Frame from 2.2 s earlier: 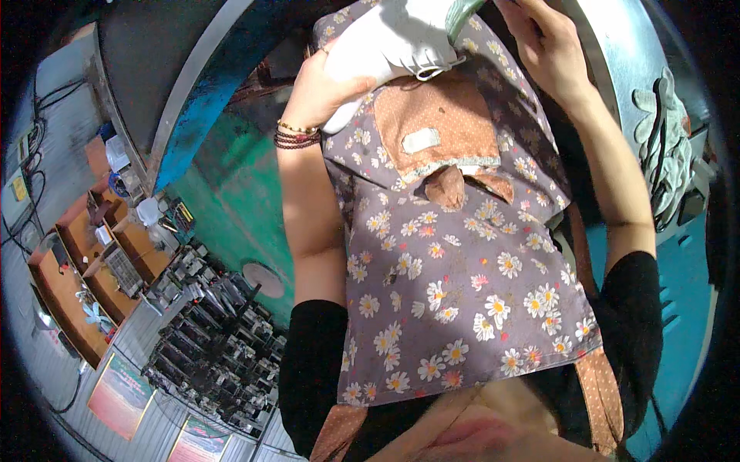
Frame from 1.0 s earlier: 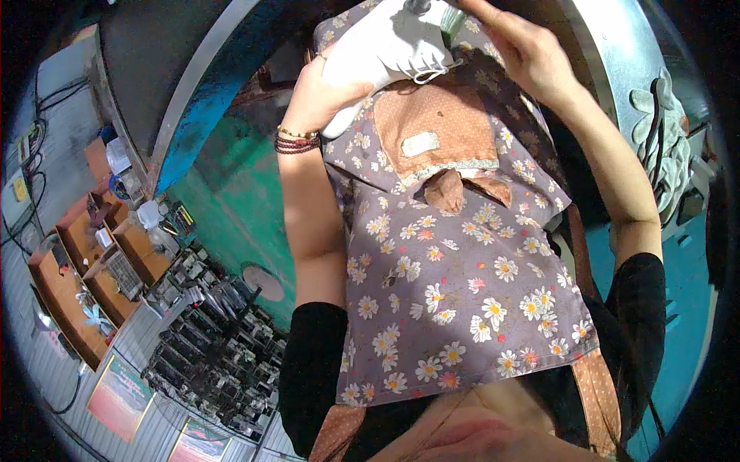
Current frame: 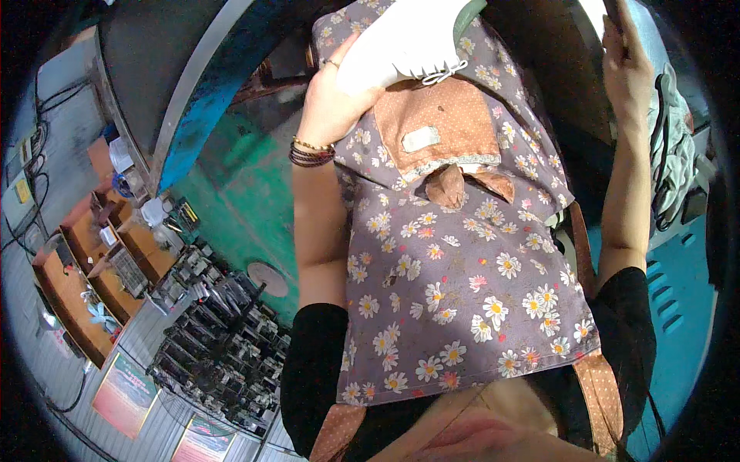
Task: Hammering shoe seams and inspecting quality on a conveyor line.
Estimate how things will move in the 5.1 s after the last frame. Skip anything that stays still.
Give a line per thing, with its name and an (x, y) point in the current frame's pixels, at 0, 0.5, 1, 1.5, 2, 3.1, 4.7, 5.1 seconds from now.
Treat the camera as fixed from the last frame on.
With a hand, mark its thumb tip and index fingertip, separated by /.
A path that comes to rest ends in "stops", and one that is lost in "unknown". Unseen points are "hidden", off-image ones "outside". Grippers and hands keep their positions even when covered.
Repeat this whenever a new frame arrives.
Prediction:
metal cobbler's hammer: (613, 9) (631, 18) hidden hidden hidden hidden (627, 18) hidden
white lace-up shoe: (407, 42) (413, 44) (380, 35) (243, 71) (106, 73) hidden hidden hidden
left hand: (382, 85)/(358, 35) (385, 94)/(355, 41) (355, 97)/(333, 78) (267, 160)/(276, 128) (126, 121)/(141, 97) (123, 21)/(98, 17) (392, 101)/(340, 55) (388, 91)/(340, 57)

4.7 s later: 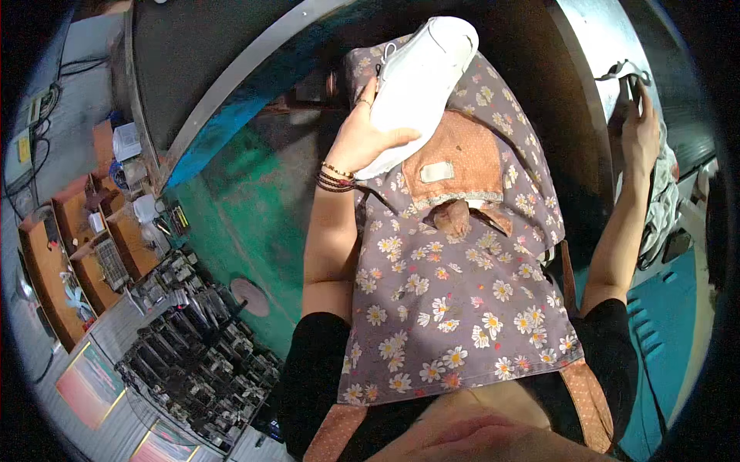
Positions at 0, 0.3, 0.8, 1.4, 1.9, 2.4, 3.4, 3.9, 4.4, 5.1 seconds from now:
metal cobbler's hammer: (628, 73) (659, 120) (505, 65) (464, 122) (502, 53) (496, 91) (500, 123) (505, 119) (522, 119) (535, 120)
white lace-up shoe: (416, 90) (422, 96) (422, 98) (429, 79) (432, 89) (429, 95) (426, 99) (423, 96) (413, 123) (429, 101)
left hand: (415, 132)/(372, 82) (414, 122)/(371, 84) (421, 141)/(373, 79) (417, 148)/(384, 84) (431, 151)/(384, 85) (427, 153)/(386, 87) (430, 155)/(394, 93) (426, 158)/(386, 89) (356, 112)/(377, 111) (406, 138)/(387, 88)
right hand: (634, 101)/(639, 84) (654, 110)/(638, 84) (500, 125)/(497, 87) (478, 161)/(467, 137) (504, 96)/(491, 54) (509, 123)/(504, 98) (509, 149)/(507, 129) (510, 151)/(509, 133) (508, 148)/(509, 135) (528, 152)/(528, 141)

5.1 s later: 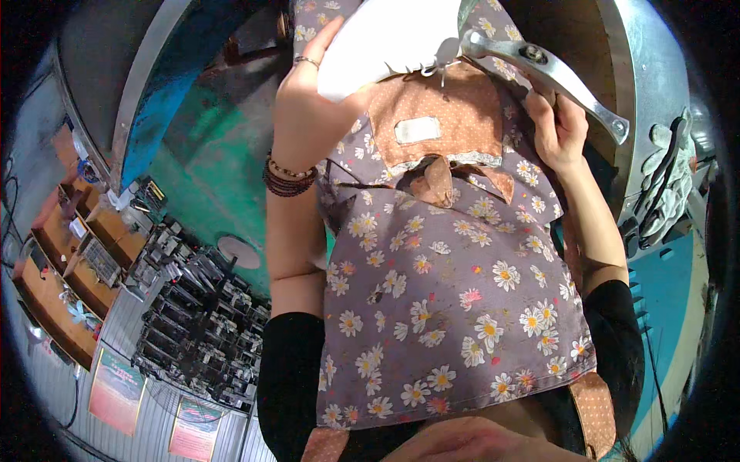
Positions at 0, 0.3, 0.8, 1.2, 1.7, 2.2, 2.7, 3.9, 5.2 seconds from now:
metal cobbler's hammer: (546, 67) (635, 72) (454, 23) (428, 78) (427, 13) hidden (626, 25) (630, 35) (619, 17)
white lace-up shoe: (391, 40) (405, 41) (391, 63) (433, 22) (394, 31) (332, 48) outside hidden hidden
left hand: (368, 84)/(336, 25) (378, 86)/(347, 28) (384, 85)/(357, 31) (388, 85)/(366, 31) (356, 84)/(318, 45) (321, 96)/(327, 74) (162, 16)/outside unknown
right hand: (526, 95)/(525, 82) (638, 88)/(612, 49) (469, 73)/(456, 45) (454, 110)/(424, 78) (435, 54)/(430, 33) unknown

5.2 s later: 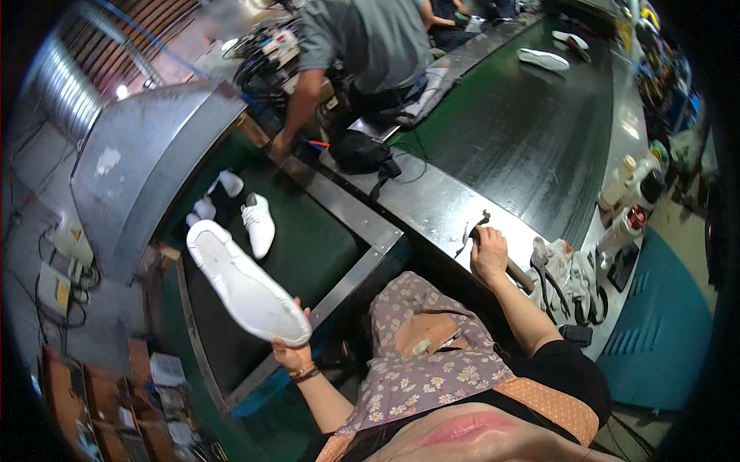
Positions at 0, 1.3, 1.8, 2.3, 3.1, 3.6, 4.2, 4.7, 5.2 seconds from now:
metal cobbler's hammer: (475, 232) (479, 250) (430, 291) (426, 294) (421, 312) (424, 291) (429, 281) (446, 262) (414, 282)
white lace-up shoe: (249, 284) (409, 293) (409, 294) (411, 294) (410, 292) (406, 296) (401, 300) (410, 305) (409, 311)
left hand: (275, 339)/(271, 304) (399, 323)/(385, 295) (399, 331)/(383, 295) (402, 332)/(387, 298) (399, 338)/(388, 298) (399, 340)/(389, 297) (391, 336)/(379, 323) (398, 338)/(382, 320) (390, 343)/(382, 321)
right hand: (476, 245)/(477, 229) (485, 272)/(484, 252) (445, 313)/(430, 295) (444, 318)/(428, 299) (432, 337)/(412, 320) (443, 315)/(432, 296) (450, 302)/(435, 282) (460, 294)/(456, 267) (434, 307)/(418, 288)

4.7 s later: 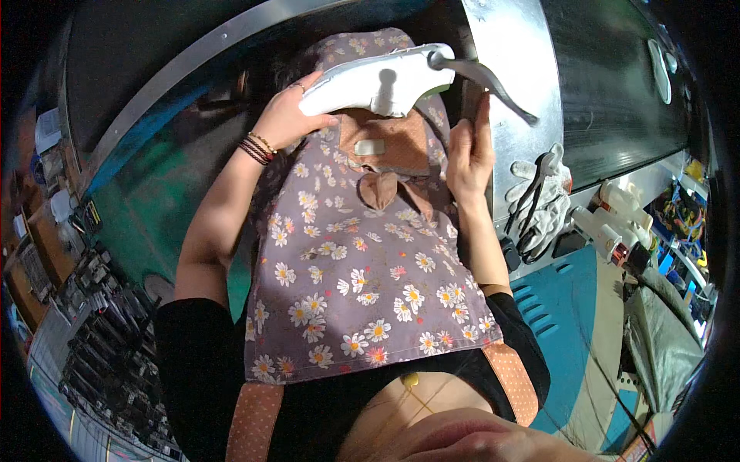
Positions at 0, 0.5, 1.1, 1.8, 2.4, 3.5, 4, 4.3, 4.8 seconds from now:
metal cobbler's hammer: (476, 74) (422, 63) (403, 89) (468, 61) (479, 86) (384, 88) (384, 98) (379, 97) (377, 98)
white lace-up shoe: (377, 81) (369, 89) (374, 85) (378, 81) (344, 83) hidden hidden hidden hidden
left hand: (329, 114)/(316, 74) (314, 116)/(317, 77) (312, 113)/(314, 74) (314, 111)/(316, 72) (297, 141)/(315, 121) (63, 53)/(74, 40) unknown
right hand: (460, 123)/(485, 92) (423, 118)/(425, 79) (420, 137)/(413, 103) (464, 108)/(476, 76) (458, 123)/(480, 103) (394, 120)/(403, 88) (395, 132)/(400, 102) (387, 132)/(393, 100) (387, 129)/(387, 99)

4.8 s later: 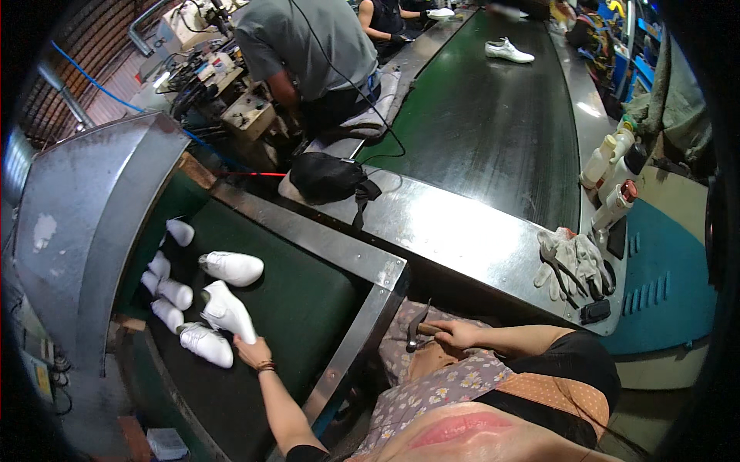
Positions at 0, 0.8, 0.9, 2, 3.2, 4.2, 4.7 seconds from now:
metal cobbler's hammer: (419, 327) (438, 311) (440, 308) (446, 323) (440, 367) (437, 309) (442, 263)
white lace-up shoe: (229, 312) (407, 340) (415, 336) (404, 357) (411, 351) (411, 365) (427, 363)
left hand: (255, 341)/(240, 337) (402, 398)/(405, 346) (414, 388)/(414, 343) (415, 401)/(383, 364) (428, 389)/(394, 361) (418, 396)/(398, 390) (428, 398)/(401, 385)
right hand: (435, 336)/(426, 323) (445, 330)/(434, 322) (445, 330)/(434, 322) (472, 344)/(453, 329) (464, 372)/(446, 373) (466, 322)/(447, 307) (466, 308)/(456, 268)

